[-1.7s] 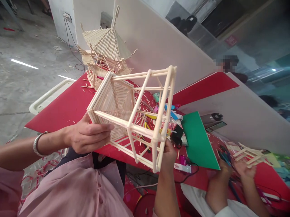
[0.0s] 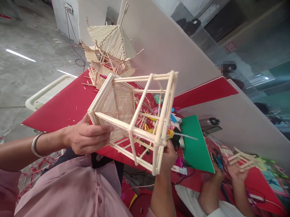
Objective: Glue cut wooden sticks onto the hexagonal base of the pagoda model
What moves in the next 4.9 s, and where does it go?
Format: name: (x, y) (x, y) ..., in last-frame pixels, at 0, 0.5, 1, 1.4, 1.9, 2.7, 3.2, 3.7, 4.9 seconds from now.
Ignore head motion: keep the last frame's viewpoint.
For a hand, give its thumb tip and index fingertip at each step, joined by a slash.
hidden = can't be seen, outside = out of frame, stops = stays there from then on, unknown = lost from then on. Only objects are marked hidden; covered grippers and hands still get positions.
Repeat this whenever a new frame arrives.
hexagonal wooden stick frame: (131, 119) (130, 119) (129, 118) (129, 118) (128, 118) (128, 118) (125, 118) (110, 102) (121, 107)
yellow hot glue gun: (162, 134) (161, 134) (161, 134) (161, 134) (160, 133) (159, 133) (161, 134) (162, 135) (173, 136)
left hand: (101, 139)/(105, 142) (103, 137)/(106, 146) (101, 139)/(101, 143) (103, 140)/(103, 143) (102, 139)/(104, 148) (99, 141)/(101, 144) (97, 138)/(98, 142) (93, 128)/(91, 130) (106, 121)/(104, 122)

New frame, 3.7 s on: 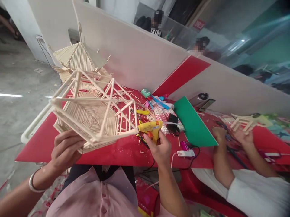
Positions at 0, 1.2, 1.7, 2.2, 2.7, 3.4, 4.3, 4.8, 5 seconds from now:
hexagonal wooden stick frame: (93, 113) (102, 114) (102, 116) (98, 118) (98, 119) (98, 119) (100, 119) (102, 118) (102, 117)
yellow hot glue gun: (151, 128) (157, 126) (154, 127) (145, 123) (137, 121) (136, 120) (137, 123) (140, 127) (139, 127)
left hand: (84, 143)/(81, 145) (91, 133)/(89, 134) (91, 135)/(88, 136) (86, 134)/(83, 134) (84, 135)/(81, 135) (84, 134)/(81, 135) (86, 134)/(83, 133) stops
right hand: (145, 135)/(149, 132) (151, 131)/(160, 134) (149, 132)/(158, 135) (142, 130)/(150, 126) (142, 126)/(144, 119) (144, 126)/(143, 118) (144, 127)/(145, 122) (146, 128)/(153, 120) (145, 127)/(152, 120)

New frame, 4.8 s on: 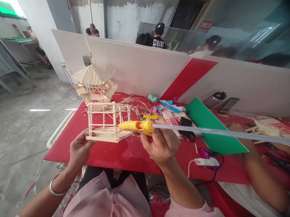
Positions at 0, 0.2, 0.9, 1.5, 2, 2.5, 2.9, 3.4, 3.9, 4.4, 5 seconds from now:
yellow hot glue gun: (139, 127) (138, 127) (133, 126) (133, 127) (133, 126) (133, 127) (147, 122) (152, 112) (148, 109) (146, 109) (148, 110)
left hand: (97, 137)/(93, 136) (97, 137)/(93, 135) (96, 138)/(93, 135) (95, 138)/(92, 135) (95, 137)/(92, 135) (95, 137)/(92, 134) (93, 136)/(94, 133) (90, 136)/(92, 134) (91, 137)/(92, 134) (92, 136)/(93, 135) (93, 136)/(94, 132)
right hand: (146, 128)/(148, 119) (145, 128)/(147, 119) (141, 126)/(141, 116) (141, 128)/(141, 119) (142, 128)/(140, 123) (143, 129)/(140, 123) (149, 124)/(151, 118) (150, 118)/(156, 114) (148, 115)/(154, 109) (152, 113)/(154, 106) (156, 113)/(156, 107)

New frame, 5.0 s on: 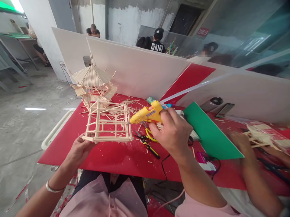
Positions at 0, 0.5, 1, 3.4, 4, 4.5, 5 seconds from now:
yellow hot glue gun: (149, 114) (149, 115) (149, 117) (156, 124) (153, 125) (156, 127) (158, 121)
right hand: (156, 118)/(157, 112) (156, 118)/(158, 115) (156, 121)/(156, 116) (160, 127)/(163, 125) (158, 127)/(159, 126) (158, 128)/(161, 126) (160, 124)/(162, 121)

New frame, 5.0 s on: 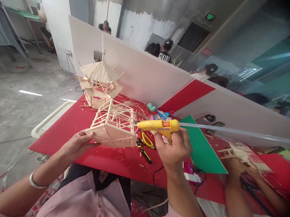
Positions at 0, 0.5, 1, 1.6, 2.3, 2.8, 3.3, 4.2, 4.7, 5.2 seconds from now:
hexagonal wooden stick frame: (112, 123) (114, 125) (112, 124) (110, 123) (108, 122) (105, 122) (107, 124) (98, 123) hidden hidden
yellow hot glue gun: (160, 127) (157, 124) (154, 125) (149, 127) (161, 125) (159, 123) (160, 122) (156, 121) (151, 125) (149, 125)
right hand: (161, 129)/(165, 127) (159, 128)/(161, 124) (158, 127)/(160, 125) (154, 127)/(157, 124) (159, 128)/(164, 121) (158, 126)/(161, 121) (160, 125)/(162, 124) (151, 126)/(158, 127) (150, 130)/(155, 126) (150, 130)/(154, 125)

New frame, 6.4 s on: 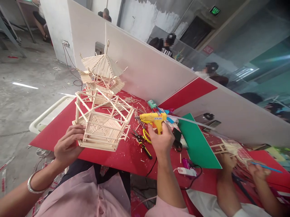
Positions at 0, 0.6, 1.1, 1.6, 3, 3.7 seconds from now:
hexagonal wooden stick frame: (103, 121) (101, 119) (98, 117) (99, 117) (101, 117) (101, 116)
yellow hot glue gun: (155, 119) (148, 132) stops
right hand: (149, 123)/(156, 124) (142, 137)/(149, 139) (145, 136)/(150, 132) (147, 136)/(148, 131) (146, 136)/(149, 131) (145, 137)/(149, 134)

